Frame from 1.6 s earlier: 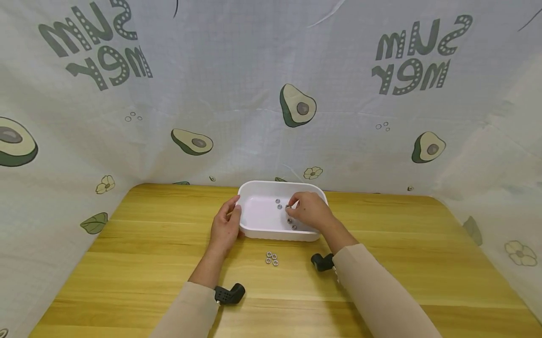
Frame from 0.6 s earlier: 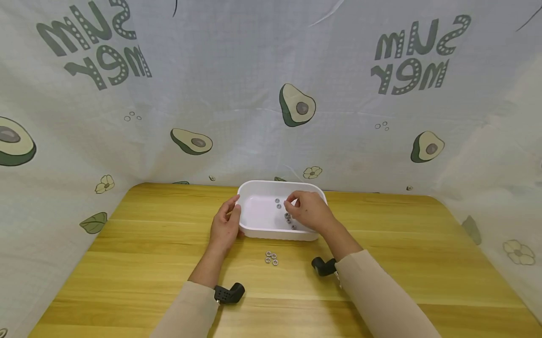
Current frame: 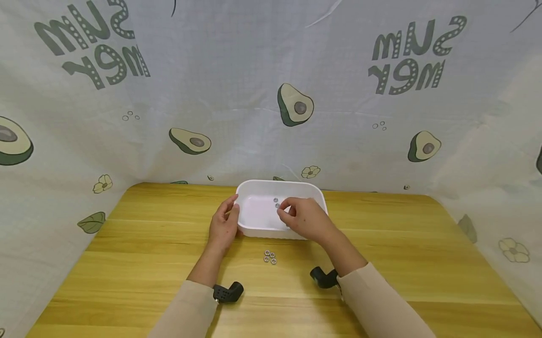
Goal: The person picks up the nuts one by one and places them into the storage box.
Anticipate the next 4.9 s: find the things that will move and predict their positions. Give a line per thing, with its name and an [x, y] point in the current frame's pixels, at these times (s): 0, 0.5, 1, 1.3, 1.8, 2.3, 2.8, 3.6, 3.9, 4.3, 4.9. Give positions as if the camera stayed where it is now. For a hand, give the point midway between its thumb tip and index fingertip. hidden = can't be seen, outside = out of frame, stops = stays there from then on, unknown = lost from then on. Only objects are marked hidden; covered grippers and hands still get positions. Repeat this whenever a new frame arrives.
silver metal nut: [274, 261] [274, 261] [274, 261] [274, 261] [272, 263] [272, 262] [275, 253] [279, 228] [281, 218] [281, 208] [282, 207]
right hand: [289, 215] [284, 232] [282, 253] [284, 262] [285, 266] [283, 268] [286, 258] [291, 235] [293, 225] [292, 212] [293, 209]

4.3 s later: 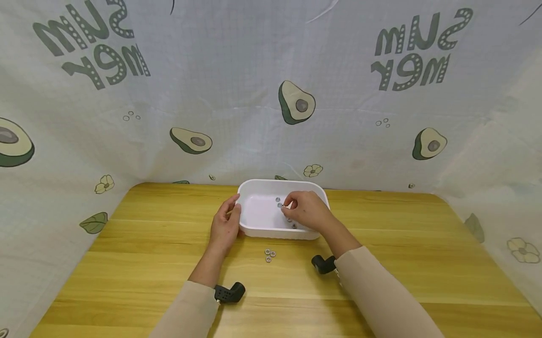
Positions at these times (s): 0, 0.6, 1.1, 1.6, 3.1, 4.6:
right hand: [294, 212] [295, 208] [294, 203] [294, 198] [281, 254] [283, 260]

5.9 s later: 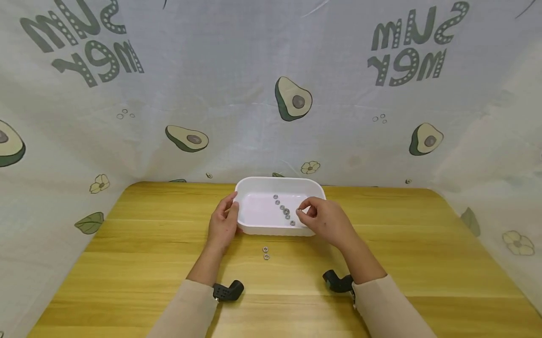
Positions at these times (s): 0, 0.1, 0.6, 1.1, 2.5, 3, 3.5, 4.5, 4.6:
silver metal nut: [298, 211] [299, 208] [294, 196] [292, 198] [293, 217] stops
right hand: [309, 215] [309, 211] [306, 200] [304, 201] [305, 196] [294, 209] [282, 246] [276, 261] [277, 262]

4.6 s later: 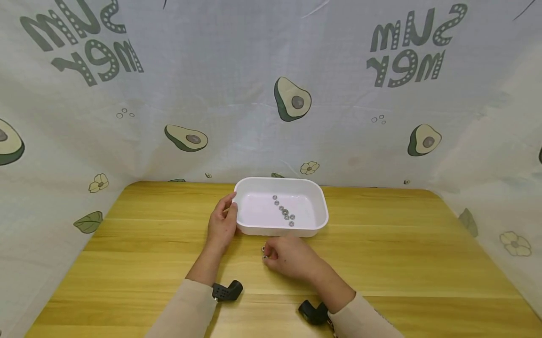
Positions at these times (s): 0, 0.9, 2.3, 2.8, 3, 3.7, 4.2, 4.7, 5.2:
silver metal nut: [264, 257] [270, 250] [293, 200] [290, 199] [291, 199] hidden hidden [293, 207] [293, 207]
right hand: [276, 261] [280, 255] [304, 204] [301, 201] [301, 201] [299, 200] [286, 209] [277, 231] [273, 252]

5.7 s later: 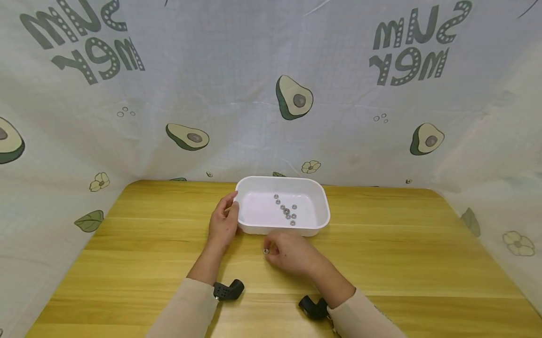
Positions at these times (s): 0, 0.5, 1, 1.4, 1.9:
silver metal nut: [266, 251] [267, 254] [268, 249] [274, 240] [287, 216]
right hand: [275, 255] [277, 259] [279, 254] [286, 244] [298, 220]

